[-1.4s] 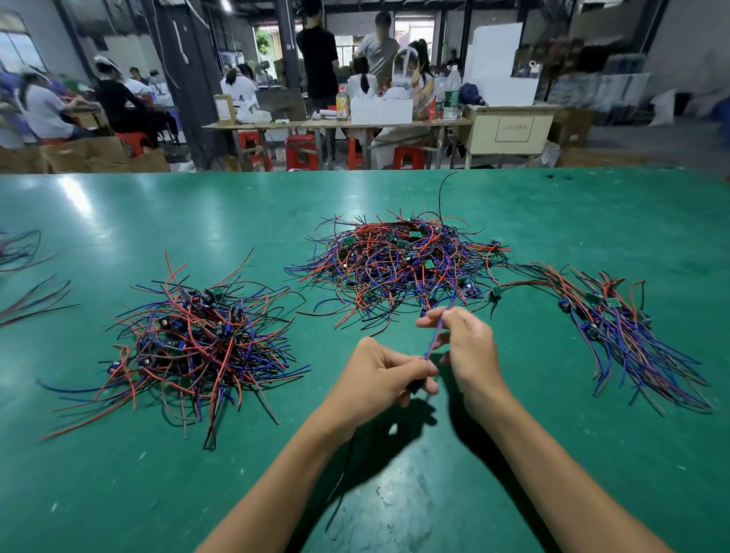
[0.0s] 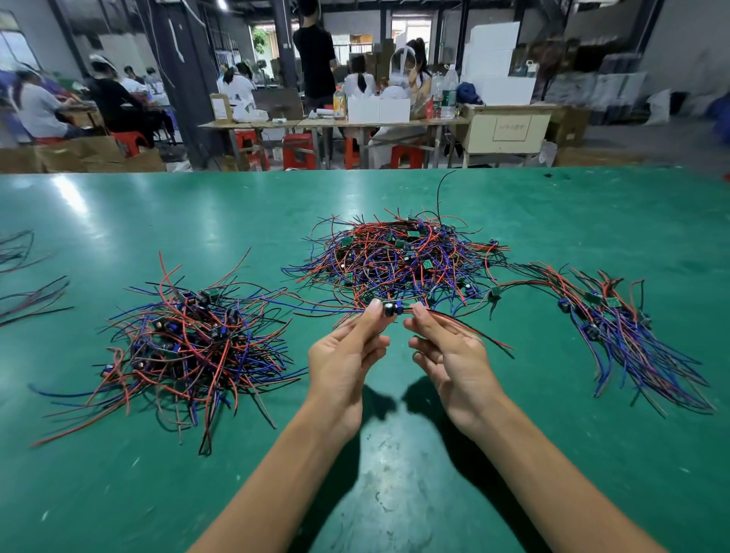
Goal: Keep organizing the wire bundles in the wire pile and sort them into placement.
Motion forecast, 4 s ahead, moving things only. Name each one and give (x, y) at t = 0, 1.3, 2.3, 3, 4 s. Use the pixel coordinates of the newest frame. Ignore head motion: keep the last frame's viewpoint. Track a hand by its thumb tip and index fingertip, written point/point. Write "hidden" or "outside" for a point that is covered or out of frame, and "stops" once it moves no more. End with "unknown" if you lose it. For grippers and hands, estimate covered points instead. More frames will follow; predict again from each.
small circuit board with red, black and blue wires: (391, 309) (391, 362) (413, 376) (410, 359) (419, 337)
left hand: (382, 306)/(389, 310) (401, 335)/(413, 345) (425, 376)/(428, 385) (406, 349)/(417, 337) (392, 329)/(401, 316)
right hand: (415, 306)/(411, 314) (403, 322)/(391, 325) (459, 324)/(462, 324) (484, 288)/(459, 291) (460, 290)/(445, 302)

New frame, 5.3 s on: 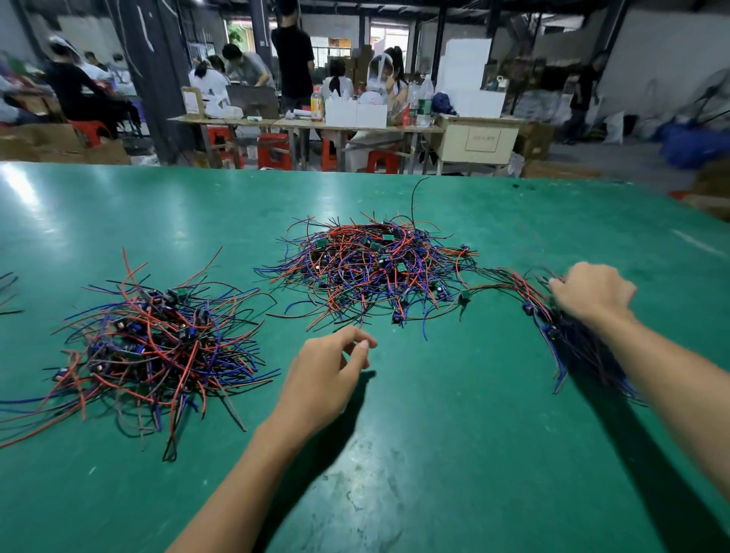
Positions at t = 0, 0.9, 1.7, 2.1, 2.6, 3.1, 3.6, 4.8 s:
small circuit board with red, black and blue wires: (463, 300) (406, 323) (409, 335) (416, 333) (434, 323) (457, 309) (443, 331) (416, 371)
left hand: (365, 341)/(375, 347) (391, 337)/(395, 326) (399, 349)/(391, 325) (402, 348)/(409, 336) (405, 357)/(419, 331) (395, 340)/(402, 335) (383, 322)/(402, 341) (416, 358)/(429, 376)
right hand: (558, 278)/(575, 286) (419, 341)/(410, 314) (421, 334)/(434, 302) (430, 324)/(433, 295) (446, 315)/(446, 284) (468, 302)/(476, 280) (448, 321)/(435, 292) (412, 339)/(387, 347)

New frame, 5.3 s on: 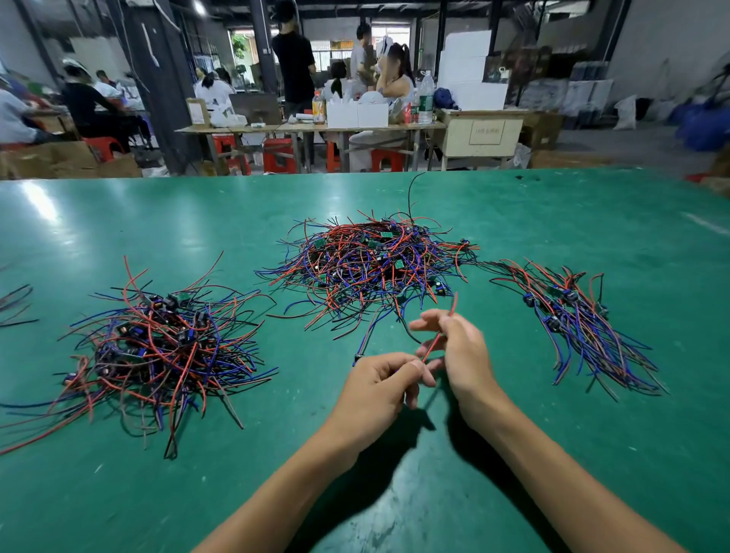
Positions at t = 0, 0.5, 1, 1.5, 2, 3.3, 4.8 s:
small circuit board with red, black and blue wires: (413, 376) (414, 381) (367, 324) (401, 323) (421, 354) (426, 412) (423, 323)
left hand: (421, 361)/(434, 384) (427, 363)/(442, 379) (361, 308)/(368, 301) (410, 334)/(402, 305) (404, 327)/(427, 333) (433, 393)/(445, 416) (387, 345)/(395, 363)
right hand: (443, 321)/(422, 319) (457, 296)/(437, 287) (374, 350)/(379, 341) (423, 305)/(406, 309) (418, 323)/(405, 340) (461, 309)/(447, 313) (462, 289)/(452, 300)

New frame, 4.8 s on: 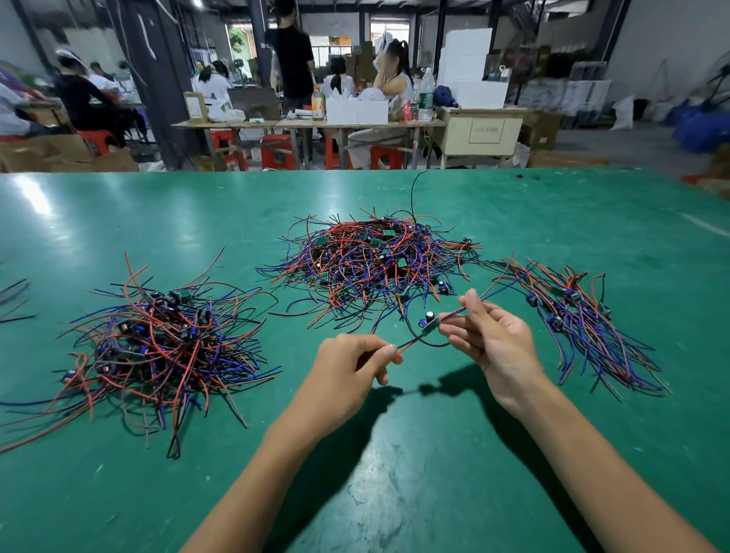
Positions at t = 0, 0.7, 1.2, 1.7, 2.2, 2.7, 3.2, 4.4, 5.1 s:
small circuit board with red, black and blue wires: (429, 323) (433, 329) (525, 216) hidden hidden hidden hidden hidden hidden
small circuit board with blue wires: hidden hidden hidden (365, 353) (390, 351) hidden hidden hidden hidden
small circuit board with red and black wires: hidden hidden hidden hidden hidden (402, 317) (373, 330) (371, 314) (174, 241)
left hand: (392, 344)/(400, 362) (385, 336)/(388, 338) (375, 335)/(369, 323) (368, 353)/(372, 336) (401, 366)/(391, 323) (169, 283)/(164, 286) (379, 336)/(381, 313) (355, 324)/(360, 316) (200, 266)/(198, 253)
right hand: (468, 289)/(458, 300) (469, 293)/(460, 295) (578, 219)/(565, 217) (497, 287)/(497, 280) (415, 323)/(405, 326) (420, 336)/(423, 335) (408, 332)/(409, 335) (379, 312)/(382, 310) (397, 322)/(408, 280)

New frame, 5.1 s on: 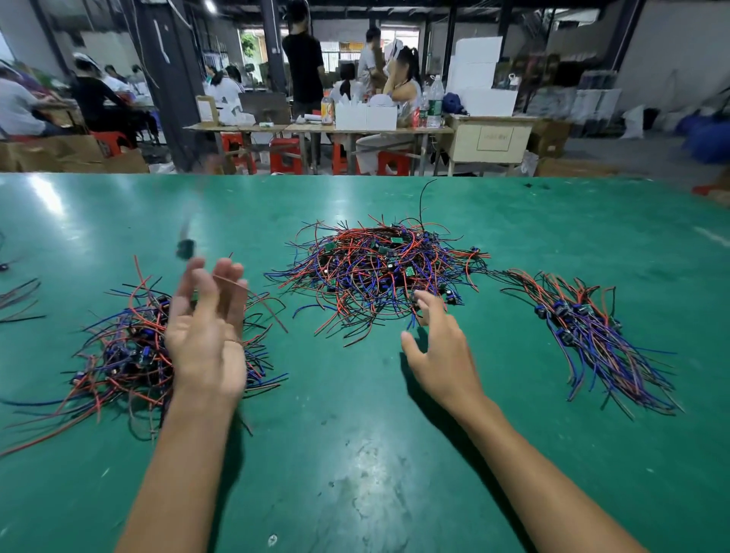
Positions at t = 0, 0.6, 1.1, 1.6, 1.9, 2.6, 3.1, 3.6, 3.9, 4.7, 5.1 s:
small circuit board with red, black and blue wires: hidden (415, 316) (408, 332) (396, 331) (398, 335) (405, 338) (408, 343) (408, 357) (392, 368) (405, 428) (388, 362)
left hand: (210, 273)/(208, 260) (273, 289)/(273, 272) (382, 345)/(377, 305) (390, 343)/(398, 335) (388, 347)/(395, 329) (393, 359)/(404, 361) (398, 374)/(388, 372) (395, 329)/(416, 347) (400, 349)/(418, 349) (421, 412)/(435, 429) (386, 343)/(404, 344)
right hand: (405, 332)/(417, 290) (419, 314)/(417, 306) (413, 335)/(410, 327) (410, 335)/(412, 309) (404, 330)/(402, 321) (418, 324)/(411, 327) (414, 325)/(408, 328) (411, 335)/(400, 343) (403, 334)/(388, 335) (449, 334)/(425, 334) (427, 318)/(420, 323)

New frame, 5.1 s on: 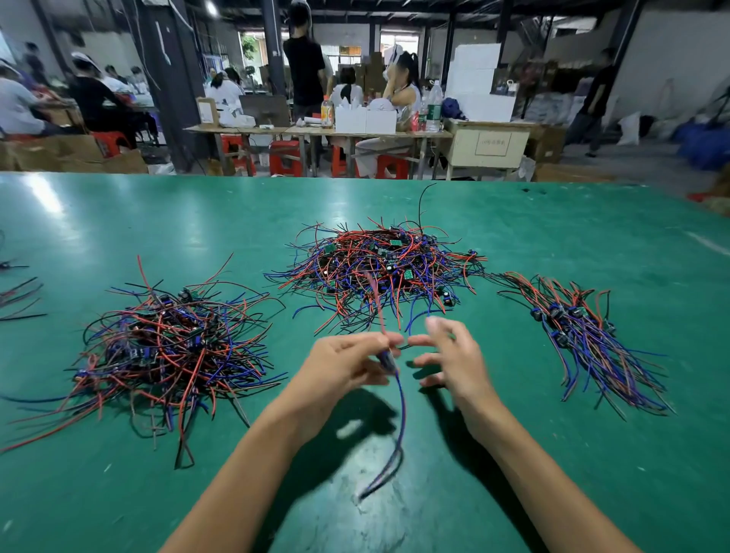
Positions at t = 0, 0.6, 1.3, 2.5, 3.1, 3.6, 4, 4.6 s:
small circuit board with red, black and blue wires: (387, 360) (396, 329) (383, 367) (417, 395) (383, 372) (408, 338) (405, 333) (415, 330)
left hand: (385, 342)/(403, 343) (387, 328)/(392, 322) (398, 343)/(415, 353) (418, 384)/(424, 412) (397, 356)/(407, 376) (369, 346)/(365, 360) (366, 344)/(353, 375) (365, 337)/(360, 342)
right hand: (425, 318)/(418, 323) (421, 313)/(405, 324) (397, 329)/(398, 339) (451, 325)/(433, 324) (406, 329)/(394, 339) (443, 314)/(432, 318) (444, 307)/(437, 325) (454, 311)/(445, 314)

